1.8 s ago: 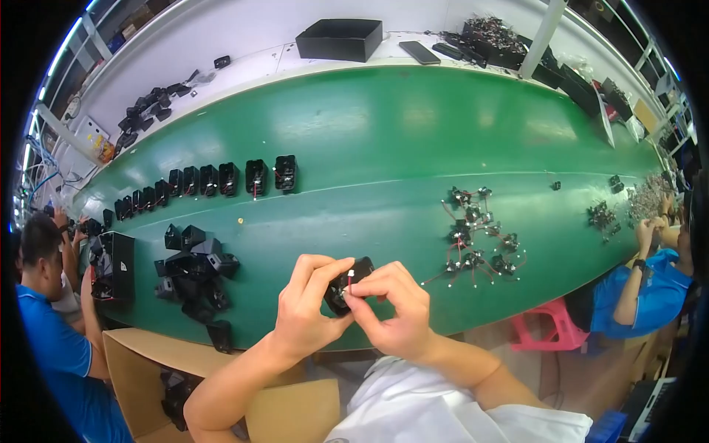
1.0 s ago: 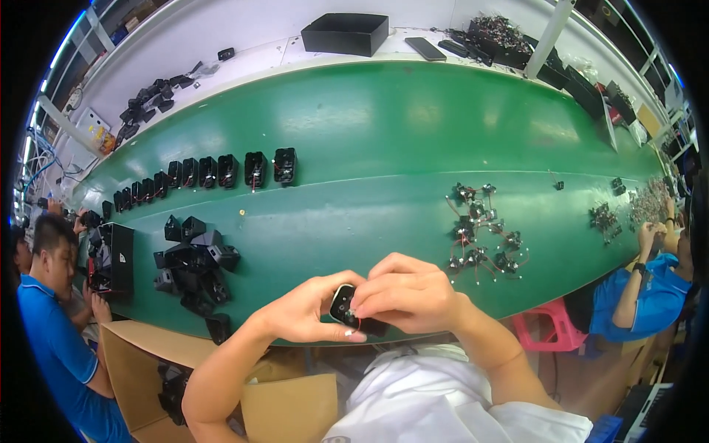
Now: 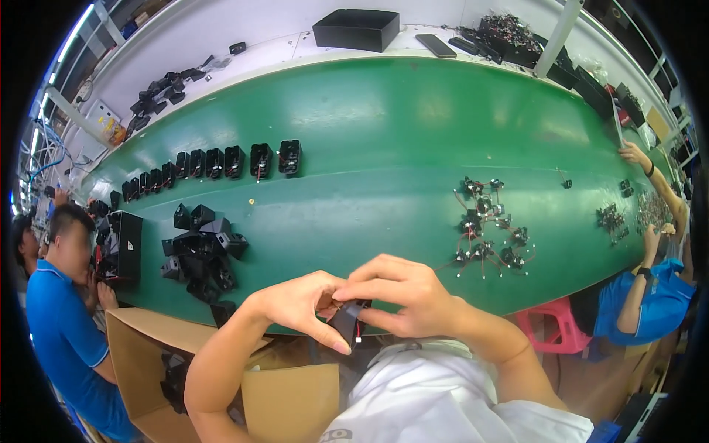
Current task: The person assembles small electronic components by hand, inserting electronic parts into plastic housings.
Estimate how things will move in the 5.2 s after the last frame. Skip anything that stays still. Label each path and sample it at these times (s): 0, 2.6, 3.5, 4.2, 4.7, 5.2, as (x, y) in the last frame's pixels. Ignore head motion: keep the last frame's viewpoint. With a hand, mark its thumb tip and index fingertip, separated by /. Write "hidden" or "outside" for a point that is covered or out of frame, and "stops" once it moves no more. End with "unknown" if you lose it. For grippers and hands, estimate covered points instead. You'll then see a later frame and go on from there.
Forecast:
black plastic housing: (347, 319) (302, 169) stops
black plastic housing: hidden hidden hidden hidden (339, 274) (377, 274)
small wired circuit board: hidden hidden hidden (448, 226) (433, 249) (402, 265)
right hand: (364, 307)/(342, 291) (667, 123)/(654, 101) (606, 280)/(623, 265) (452, 252)/(450, 247) (443, 249)/(442, 242) (414, 263)/(413, 258)

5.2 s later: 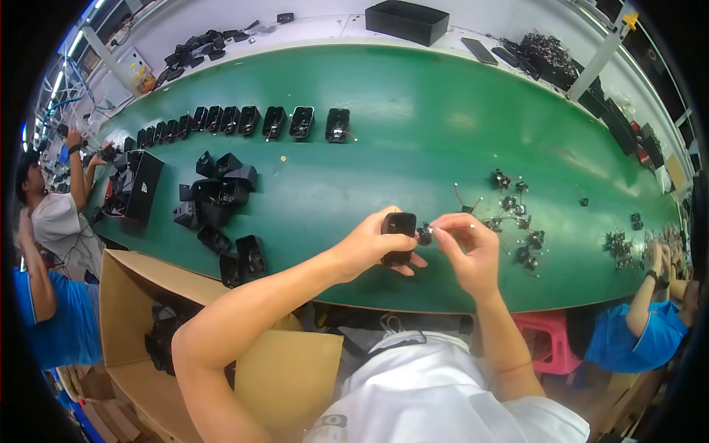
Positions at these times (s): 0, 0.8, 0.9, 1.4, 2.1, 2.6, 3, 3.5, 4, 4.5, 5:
black plastic housing: (398, 238) (389, 215) (399, 228) (414, 241) (429, 235) (424, 247) (431, 233) (434, 224) (387, 120) (370, 116) (370, 116)
black plastic housing: (251, 255) (251, 255) (251, 255) (251, 255) (251, 255) (251, 255) (251, 255) (251, 255) (277, 250) (293, 247) (398, 241)
small wired circuit board: (425, 233) (430, 231) (426, 232) (433, 234) (437, 252) (419, 262) (436, 255) hidden hidden hidden hidden
small wired circuit board: hidden (420, 267) (420, 267) (420, 267) (420, 267) (420, 267) (420, 267) (420, 267) (420, 267) (420, 267) (442, 263)
left hand: (412, 240)/(411, 229) (410, 202)/(403, 217) (409, 196)/(413, 223) (417, 206)/(433, 228) (419, 210)/(432, 233) (422, 203)/(428, 240) (429, 185)/(436, 231) (429, 184)/(417, 198) (304, 243)/(302, 198) (283, 258)/(290, 223) (370, 253)/(391, 216)
right hand: (437, 233)/(438, 228) (438, 234)/(441, 228) (435, 236)/(439, 229) (439, 238)/(446, 233) (442, 251)/(452, 245) (425, 265)/(429, 253) (425, 273)/(431, 245) (436, 250)/(430, 225) (385, 144)/(391, 126) (402, 145)/(398, 130) (459, 269)/(449, 257)

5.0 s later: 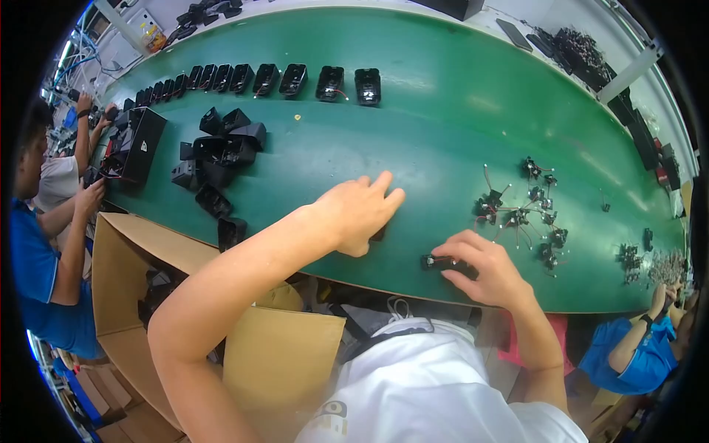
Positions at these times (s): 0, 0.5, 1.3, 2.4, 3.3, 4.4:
black plastic housing: (379, 230) (399, 225) (436, 204) (435, 181) (394, 78) (394, 78)
black plastic housing: (230, 234) (230, 234) (230, 234) hidden (251, 225) (428, 210)
small wired circuit board: (429, 262) (439, 237) (436, 216) hidden hidden hidden
left hand: (354, 236)/(382, 198) (383, 250)/(407, 203) (416, 237)/(435, 171) (379, 201)/(370, 160) (261, 239)/(241, 209) (426, 237)/(434, 186)
right hand: (451, 269)/(441, 255) (438, 250)/(445, 242) (427, 226)/(435, 215) (461, 178)/(439, 188) (468, 139)/(466, 121) (516, 207)/(518, 198)

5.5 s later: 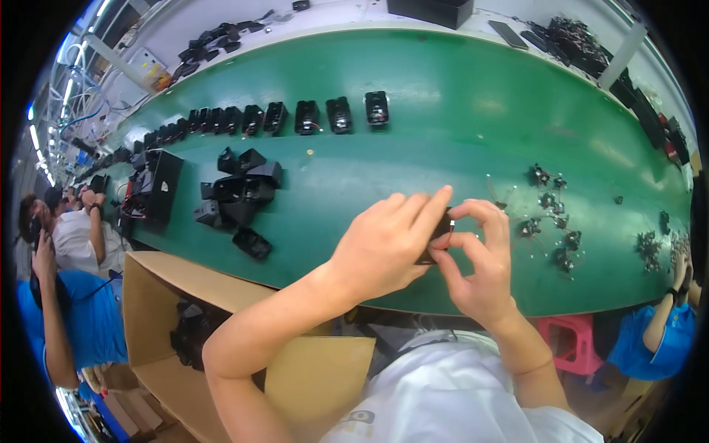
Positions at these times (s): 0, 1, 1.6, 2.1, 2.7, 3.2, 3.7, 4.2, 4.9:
black plastic housing: (436, 235) (456, 268) (462, 165) (408, 108) (393, 112) stops
black plastic housing: (253, 244) (253, 244) (253, 244) (266, 240) (333, 227) (384, 227) (427, 232) (454, 232) (453, 236)
small wired circuit board: (493, 263) (493, 263) (493, 263) (493, 263) (493, 263) (487, 247) (472, 235) (453, 249) (458, 252)
left hand: (421, 252)/(449, 190) (449, 294)/(456, 224) (363, 239)/(340, 197) (293, 261)/(262, 242) (339, 254)/(326, 246) (374, 255)/(391, 204) (428, 256)/(436, 202) (445, 259)/(457, 192) (450, 265)/(454, 202)
right hand: (443, 253)/(449, 245) (472, 281)/(470, 266) (466, 196)/(473, 174) (405, 130)/(410, 117) (502, 271)/(507, 260) (492, 254)/(493, 247) (481, 241)/(478, 234) (466, 254)/(467, 247) (468, 253)/(473, 246)

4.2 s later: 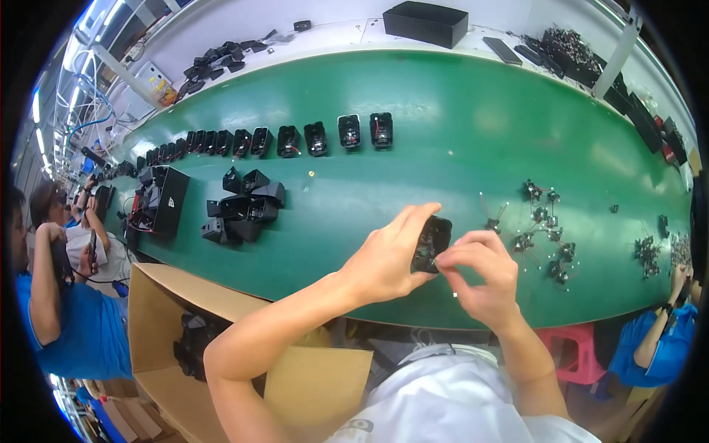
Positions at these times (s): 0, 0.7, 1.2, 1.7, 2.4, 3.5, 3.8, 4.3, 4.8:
black plastic housing: (431, 244) (430, 247) (436, 248) (441, 260) (414, 133) (405, 134) stops
black plastic housing: hidden hidden hidden hidden (286, 185) (416, 233) (399, 226) (408, 231) (444, 250)
small wired circuit board: (492, 224) (492, 224) (492, 224) (492, 224) (492, 224) (486, 240) (473, 233) (473, 248) (473, 251)
left hand: (428, 272)/(437, 206) (433, 278)/(435, 215) (440, 279)/(441, 211) (449, 283)/(447, 212) (298, 193)/(276, 168) (430, 216)/(418, 207) (413, 251)/(409, 195) (396, 258)/(417, 211) (445, 278)/(450, 222)
right hand: (448, 267)/(447, 259) (450, 265)/(453, 258) (440, 262)/(449, 257) (457, 281)/(455, 268) (414, 150)/(420, 136) (494, 245)/(492, 227) (480, 240)/(475, 223) (480, 249)/(488, 233) (480, 260)/(482, 243)

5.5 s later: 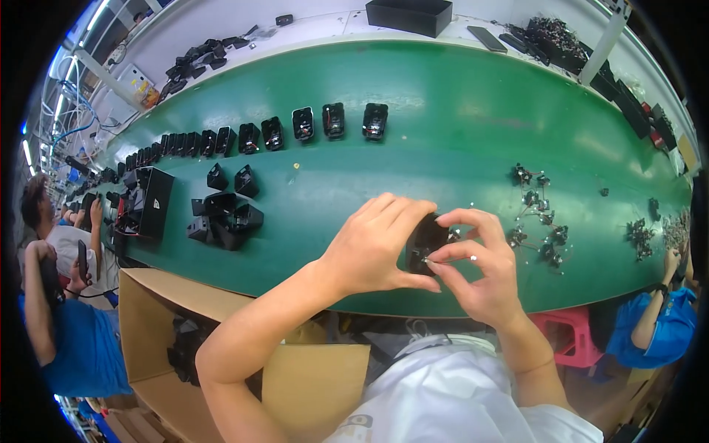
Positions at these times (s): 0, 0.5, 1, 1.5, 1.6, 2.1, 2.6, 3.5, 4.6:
black plastic housing: (425, 245) (430, 251) (433, 271) (426, 238) (412, 191) (408, 121) stops
black plastic housing: (248, 218) (248, 218) (248, 218) (248, 218) (248, 218) (257, 222) (370, 220) (411, 221) (449, 234)
small wired circuit board: hidden hidden hidden hidden (453, 233) (453, 233) (455, 237) (469, 208) (447, 236)
left hand: (435, 281)/(436, 207) (443, 284)/(440, 209) (447, 282)/(446, 229) (418, 256)/(427, 207) (396, 222)/(393, 168) (267, 235)/(263, 206) (367, 229)/(372, 196) (407, 244)/(414, 197) (435, 254)/(455, 204)
right hand: (439, 265)/(441, 258) (439, 267)/(440, 261) (436, 296)/(426, 253) (457, 234)/(424, 223) (425, 219)/(421, 195) (402, 141)/(410, 126) (462, 252)/(461, 229) (480, 214)/(492, 198) (456, 239)/(462, 232)

